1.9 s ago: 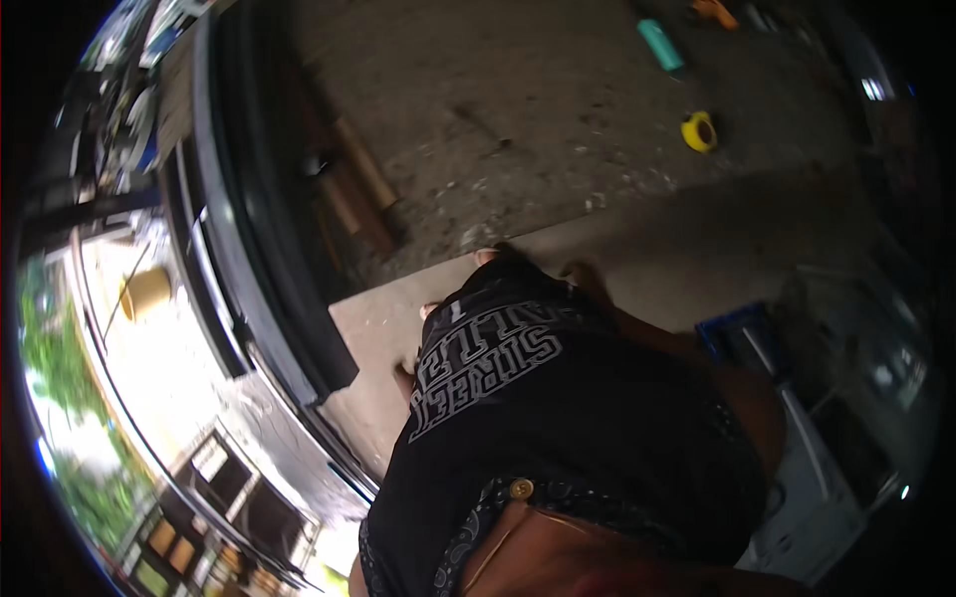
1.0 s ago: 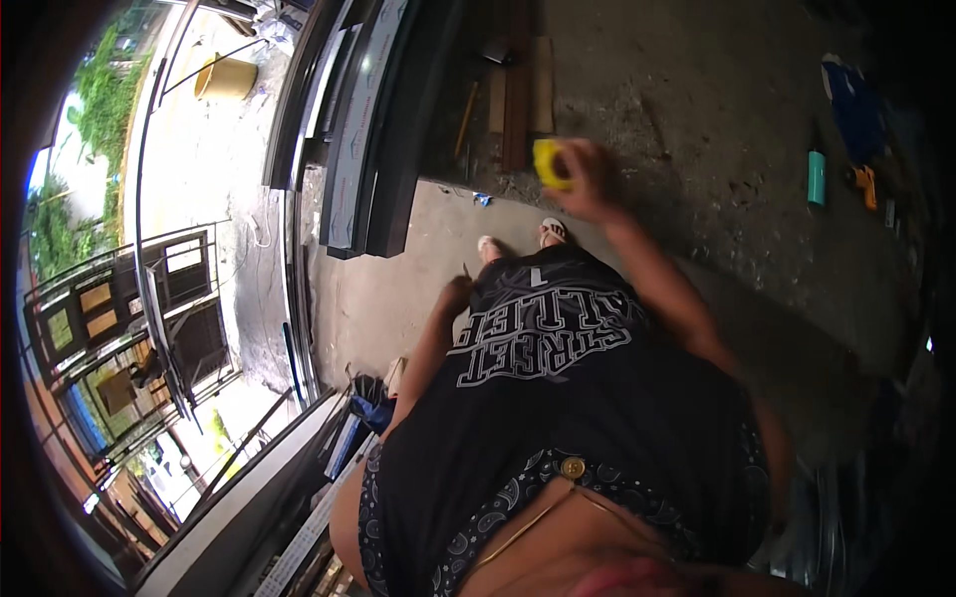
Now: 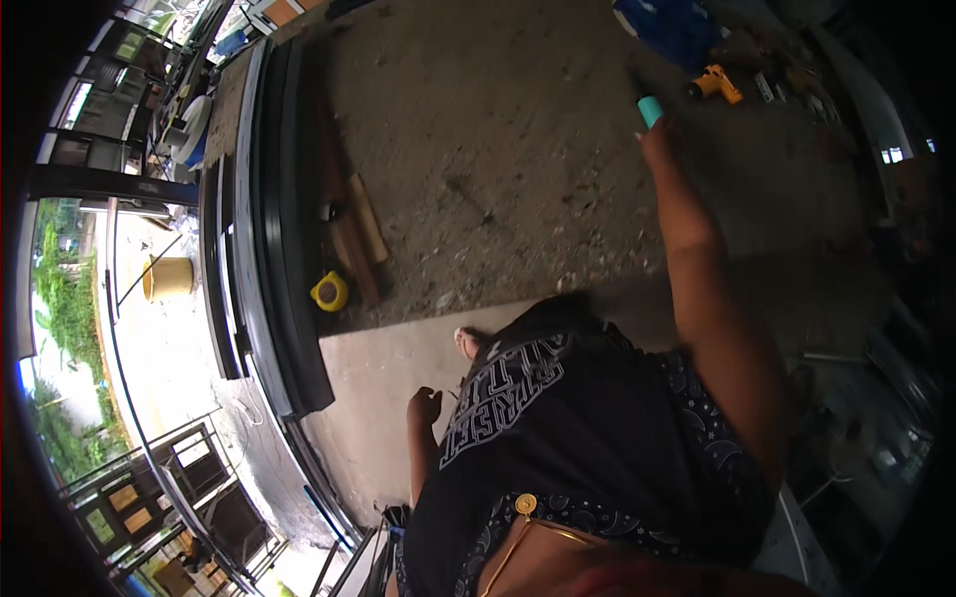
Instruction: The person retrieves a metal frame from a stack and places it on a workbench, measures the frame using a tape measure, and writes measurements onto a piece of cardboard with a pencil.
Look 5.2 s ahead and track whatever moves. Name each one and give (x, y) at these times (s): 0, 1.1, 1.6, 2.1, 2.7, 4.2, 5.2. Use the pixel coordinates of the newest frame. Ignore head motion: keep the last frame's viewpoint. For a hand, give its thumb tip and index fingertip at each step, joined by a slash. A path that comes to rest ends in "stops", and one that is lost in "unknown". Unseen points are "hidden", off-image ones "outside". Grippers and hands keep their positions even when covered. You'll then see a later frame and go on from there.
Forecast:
teal handheld tool with black nozzle: (651, 113) (675, 230) (722, 269) (748, 336) (854, 372) (771, 108) (770, 116)
black smartphone: hidden hidden hidden hidden (892, 176) (751, 64) hidden
left hand: (439, 384)/(432, 386) (587, 285)/(577, 258) (651, 266)/(651, 244) (711, 334)/(716, 325) (820, 378)/(836, 365) (763, 126)/(747, 103) (752, 114)/(733, 96)
right hand: (639, 121)/(666, 106) (635, 340)/(639, 325) (654, 357)/(676, 358) (729, 362)/(738, 375) (852, 386)/(852, 391) (763, 81)/(767, 67) (897, 355)/(900, 369)

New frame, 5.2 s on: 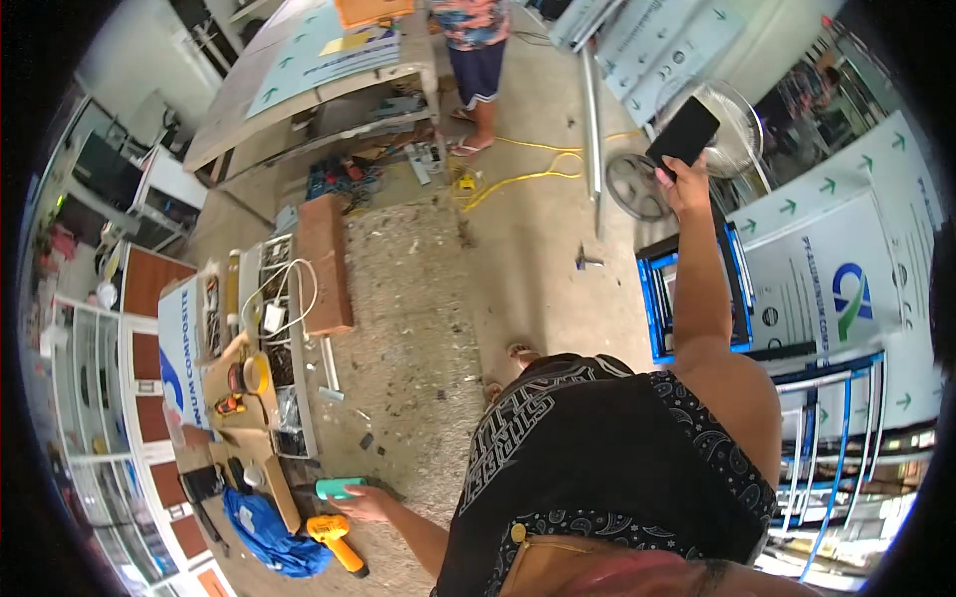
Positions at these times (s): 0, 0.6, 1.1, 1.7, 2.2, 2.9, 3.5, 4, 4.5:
black smartphone: (683, 137) (715, 161) (640, 170) (590, 169) (547, 184) (496, 192) (399, 246) (248, 380) (246, 422)
right hand: (666, 160)/(685, 140) (694, 172)/(713, 156) (679, 148)/(659, 133) (596, 156)/(583, 151) (557, 183)/(543, 167) (510, 183)/(492, 185) (414, 236)/(408, 236) (262, 382)/(252, 369) (263, 419)/(245, 403)

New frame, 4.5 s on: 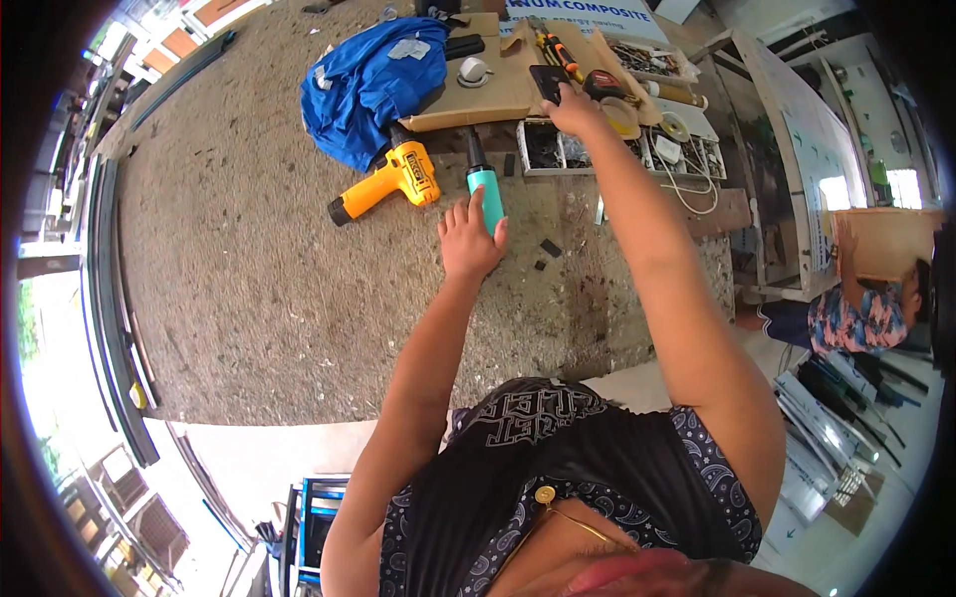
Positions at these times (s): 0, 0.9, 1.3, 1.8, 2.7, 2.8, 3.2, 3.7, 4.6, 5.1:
black smartphone: (551, 84) (580, 112) (580, 112) hidden hidden hidden hidden hidden hidden hidden
left hand: (503, 222)/(478, 189) (668, 442)/(692, 443) (650, 432)/(653, 421) (580, 361)/(574, 349) (535, 392)/(524, 382) (551, 389)/(543, 381) (563, 352)/(562, 340) (605, 441)/(607, 432) (520, 544)/(523, 540) outside
right hand: (552, 105)/(566, 84) (645, 404)/(641, 381) (696, 521)/(708, 504) (664, 528)/(668, 518) (657, 439)/(652, 435) (642, 432)/(633, 428) (568, 452)/(564, 455) (437, 469)/(422, 458) outside outside

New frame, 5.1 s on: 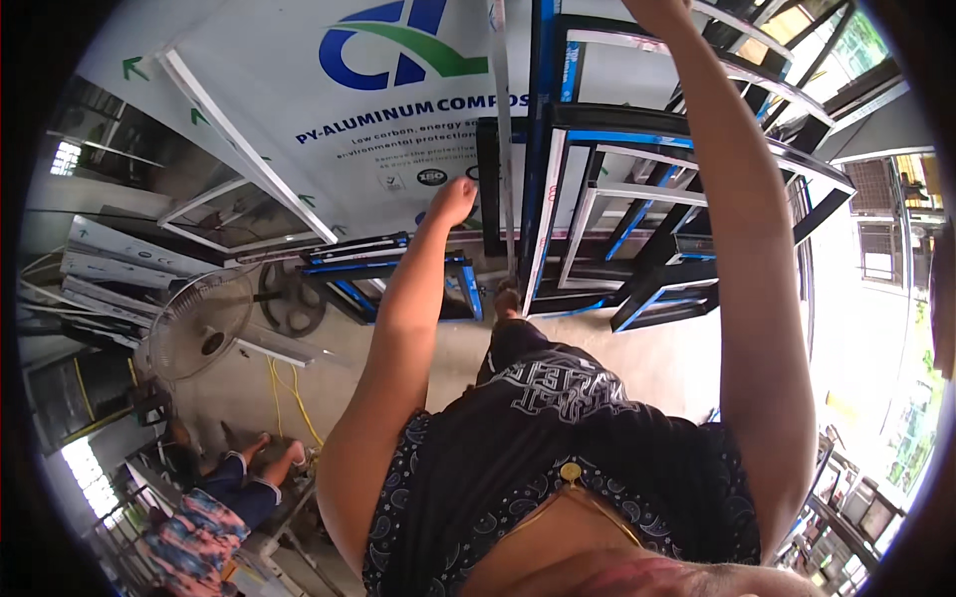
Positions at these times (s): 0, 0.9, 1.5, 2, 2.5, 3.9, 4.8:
black metal frame with blue film: (538, 182) (541, 183) (542, 191) (457, 206) (435, 201) (322, 90) (328, 94)
left hand: (474, 188)/(469, 190) (503, 137)/(516, 119) (495, 155)/(507, 132) (385, 167)/(386, 143) (424, 160)/(429, 133) (250, 37)/(258, 2) (220, 42)/(207, 4)
right hand: outside (613, 22)/(638, 0) (649, 46)/(653, 25) unknown

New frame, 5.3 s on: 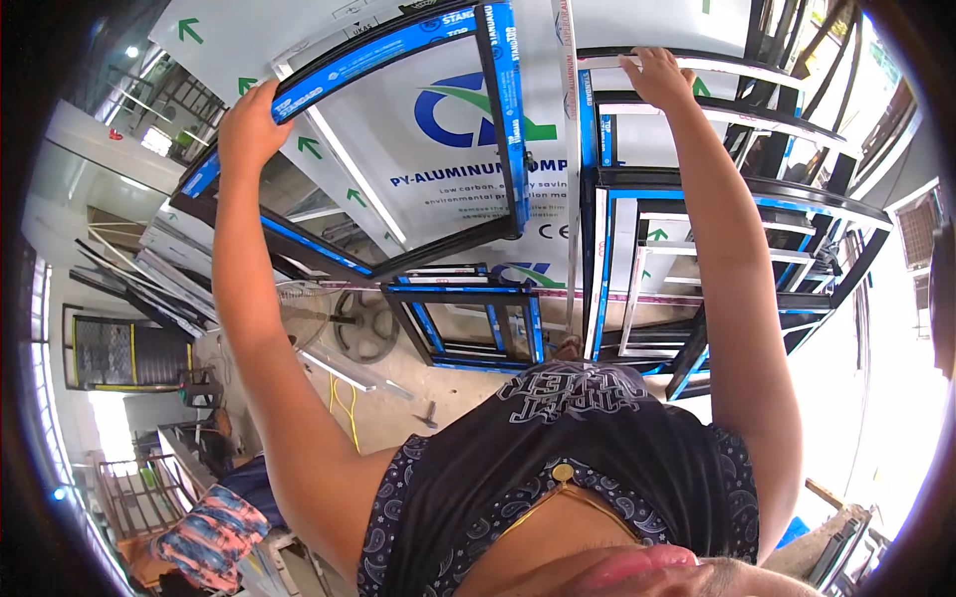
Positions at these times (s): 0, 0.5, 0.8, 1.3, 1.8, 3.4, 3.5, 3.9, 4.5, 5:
black metal frame with blue film: (379, 158) (343, 150) (362, 180) (475, 279) (762, 527) outside outside outside outside outside
left hand: (285, 115)/(273, 81) (220, 149)/(203, 111) (180, 195)/(153, 157) (160, 289)/(106, 233) unknown
right hand: (625, 59)/(636, 47) (643, 78)/(656, 51) (671, 151)/(679, 127) (796, 362)/(797, 361) (603, 538)/(597, 539) outside outside outside outside outside

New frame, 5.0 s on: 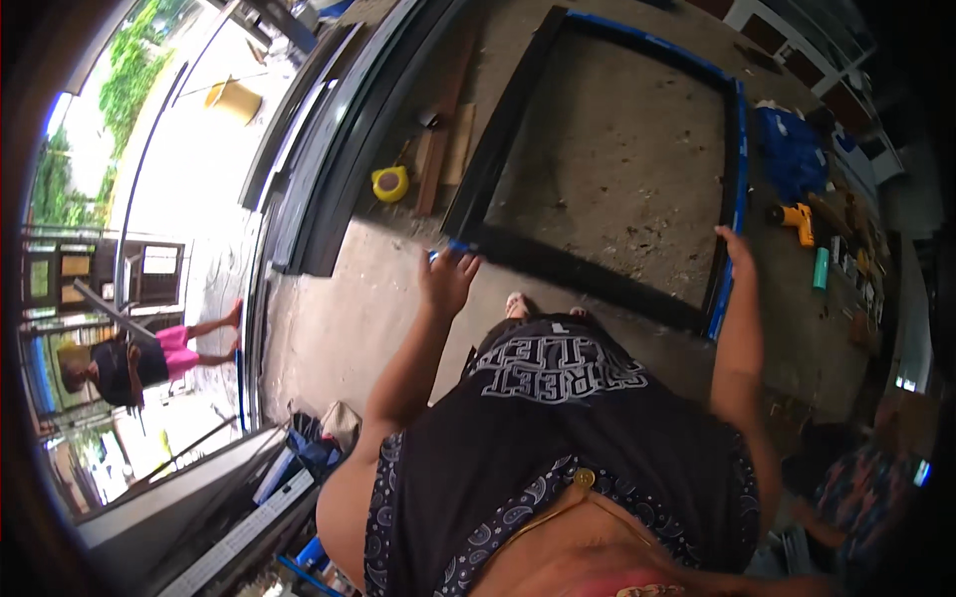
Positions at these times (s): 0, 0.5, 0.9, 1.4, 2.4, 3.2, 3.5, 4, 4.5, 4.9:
black metal frame with blue film: (615, 161) (602, 180) (603, 192) (627, 170) (623, 180) (634, 131) (635, 124) (623, 130) stops
left hand: (421, 249)/(460, 245) (447, 283)/(455, 296) (468, 273)/(469, 274) (521, 281)/(521, 270) (544, 289)/(561, 247) (537, 227)/(544, 202) (547, 226)/(549, 194) (557, 239)/(557, 197) stops
right hand: (719, 229)/(723, 236) (620, 273)/(633, 247) (602, 297)/(613, 268) (584, 286)/(596, 258) (616, 305)/(636, 270) (632, 269)/(640, 246) (634, 256)/(644, 234) (675, 103)/(679, 110) (659, 85)/(663, 87) (656, 77)/(658, 77)

